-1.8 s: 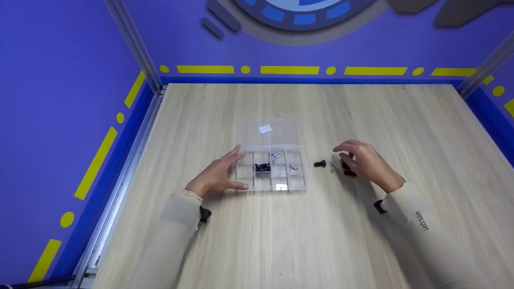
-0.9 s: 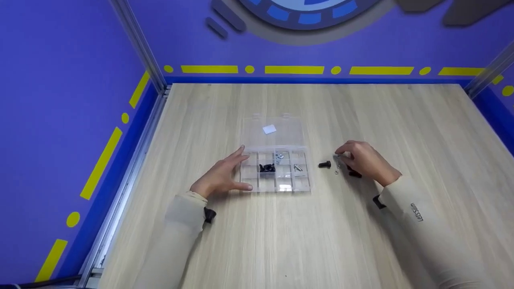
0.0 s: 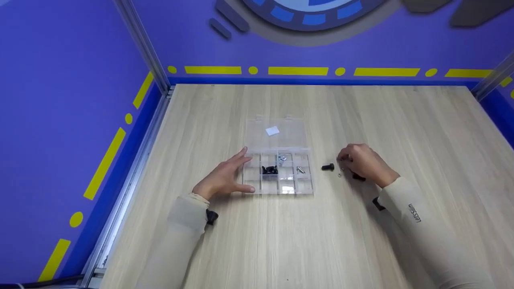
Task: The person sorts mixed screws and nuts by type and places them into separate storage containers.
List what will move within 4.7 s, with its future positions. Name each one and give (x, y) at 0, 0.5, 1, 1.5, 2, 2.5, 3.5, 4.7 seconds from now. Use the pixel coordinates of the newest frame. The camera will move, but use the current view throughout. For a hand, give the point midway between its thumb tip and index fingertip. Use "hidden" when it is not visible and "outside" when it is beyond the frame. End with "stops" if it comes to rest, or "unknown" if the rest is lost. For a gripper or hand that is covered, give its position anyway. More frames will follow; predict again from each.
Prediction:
small silver nut: (339, 159) (338, 159) (331, 153) (303, 155) (268, 158) (252, 169) (248, 173) hidden
right hand: (343, 163) (343, 165) (334, 157) (306, 159) (275, 163) (259, 177) (255, 183) (255, 177)

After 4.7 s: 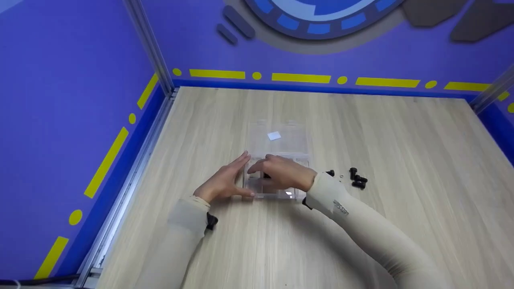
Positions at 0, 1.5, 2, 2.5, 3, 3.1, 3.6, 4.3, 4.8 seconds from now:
small silver nut: (341, 176) (341, 176) (343, 177) (343, 176) (340, 171) (336, 165) (309, 156) (267, 162) (255, 172)
right hand: (257, 181) (344, 178) (348, 180) (348, 180) (344, 176) (340, 172) (313, 161) (275, 164) (263, 176)

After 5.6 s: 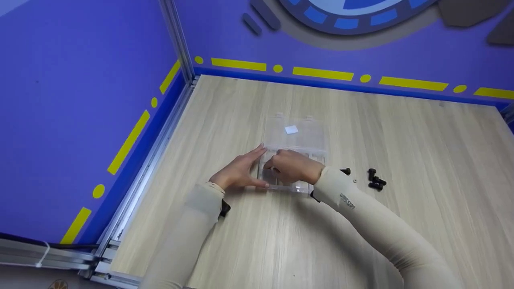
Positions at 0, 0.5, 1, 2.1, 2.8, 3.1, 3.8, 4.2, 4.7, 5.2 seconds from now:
small silver nut: (355, 181) (355, 181) hidden hidden (355, 180) (357, 181) (357, 181) (357, 179) (351, 161) (320, 151)
right hand: (273, 175) (275, 177) (273, 176) (345, 172) (359, 185) (360, 185) (361, 185) (362, 182) (355, 166) (325, 157)

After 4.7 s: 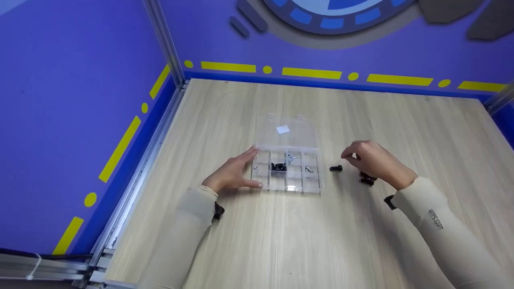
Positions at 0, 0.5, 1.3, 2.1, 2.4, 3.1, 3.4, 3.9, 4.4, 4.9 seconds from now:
small silver nut: (342, 157) (311, 149) (269, 159) (260, 167) (259, 167) (260, 167) hidden hidden hidden hidden
right hand: (346, 162) (316, 155) (276, 165) (271, 174) (271, 176) (271, 175) (282, 163) (351, 156) (368, 174) (372, 181)

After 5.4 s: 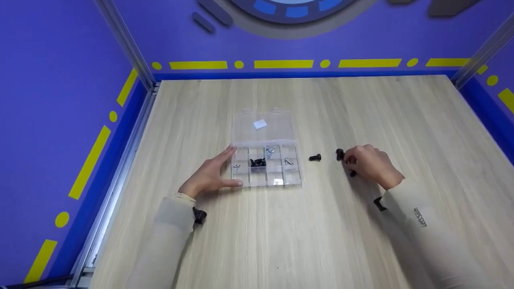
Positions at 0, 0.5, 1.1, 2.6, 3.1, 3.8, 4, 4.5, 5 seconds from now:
small silver nut: (345, 161) (344, 161) (336, 157) (252, 153) (237, 163) stops
right hand: (348, 166) (348, 166) (342, 162) (258, 157) (247, 166) (247, 169) (247, 169) (247, 169) (262, 156)

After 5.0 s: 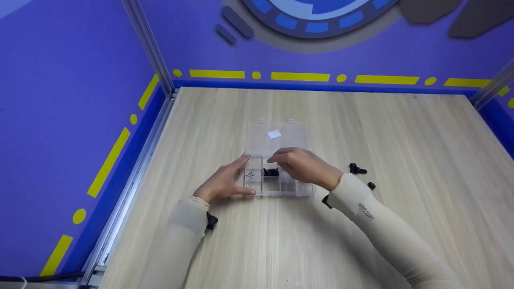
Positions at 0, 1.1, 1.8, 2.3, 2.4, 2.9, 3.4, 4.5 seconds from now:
large black bolt: (360, 171) hidden (371, 166) (371, 164) (371, 163) (371, 163) (370, 164) (321, 148)
right hand: (276, 166) (355, 168) (373, 172) (372, 173) (372, 173) (372, 173) (370, 172) (321, 152)

